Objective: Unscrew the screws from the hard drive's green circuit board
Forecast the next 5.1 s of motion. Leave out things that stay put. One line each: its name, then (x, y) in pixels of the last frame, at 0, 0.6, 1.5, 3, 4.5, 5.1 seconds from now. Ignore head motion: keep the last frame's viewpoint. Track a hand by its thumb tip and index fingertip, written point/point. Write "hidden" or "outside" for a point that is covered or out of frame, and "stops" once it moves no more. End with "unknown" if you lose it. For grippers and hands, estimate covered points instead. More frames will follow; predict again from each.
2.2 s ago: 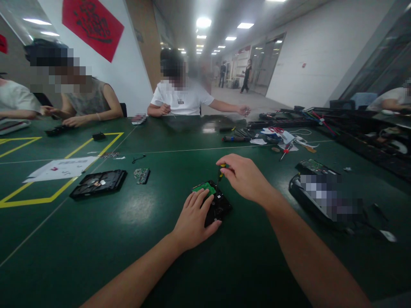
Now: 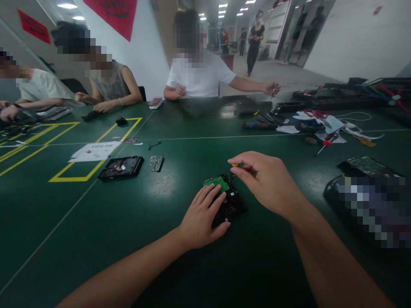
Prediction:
yellow and black screwdriver: (234, 172) (238, 174) (228, 176) (227, 178) (232, 174) (232, 176)
right hand: (235, 167)/(227, 164) (239, 169)/(231, 166) (224, 165)/(226, 166) (229, 172)/(223, 167) (239, 169)/(228, 166) (234, 168)/(227, 165)

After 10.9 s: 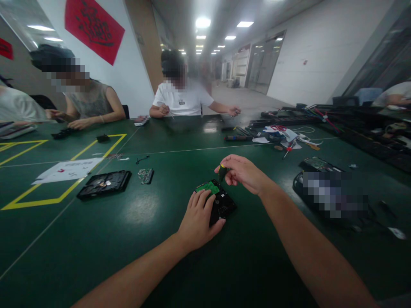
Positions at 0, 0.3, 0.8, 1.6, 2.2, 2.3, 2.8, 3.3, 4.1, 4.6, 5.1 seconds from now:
right hand: (221, 164)/(222, 165) (223, 165)/(220, 167) (222, 165)/(222, 167) (220, 166)/(221, 166) (219, 170)/(219, 170) (220, 172)/(219, 174) (223, 167)/(220, 170) (221, 169)/(218, 171) (223, 165)/(218, 168) (221, 165)/(218, 169) (220, 169)/(219, 168)

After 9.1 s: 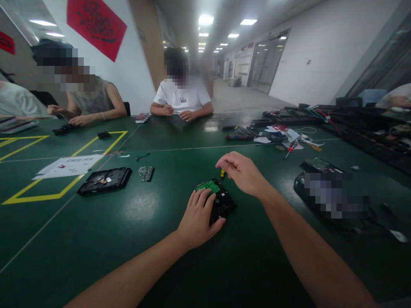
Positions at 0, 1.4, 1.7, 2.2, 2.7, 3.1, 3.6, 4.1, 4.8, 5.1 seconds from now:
yellow and black screwdriver: (223, 170) (224, 173) (221, 169) (223, 171) (221, 169) (223, 170) (226, 165) (228, 161) (236, 170) (261, 188)
right hand: (219, 162)/(217, 167) (219, 163)/(219, 166) (223, 162)/(216, 165) (217, 165)/(217, 166) (224, 164)/(217, 164) (219, 165)/(215, 166) (219, 167)/(219, 162) (223, 164)/(224, 155) (235, 170)/(234, 166) (233, 168)/(233, 169)

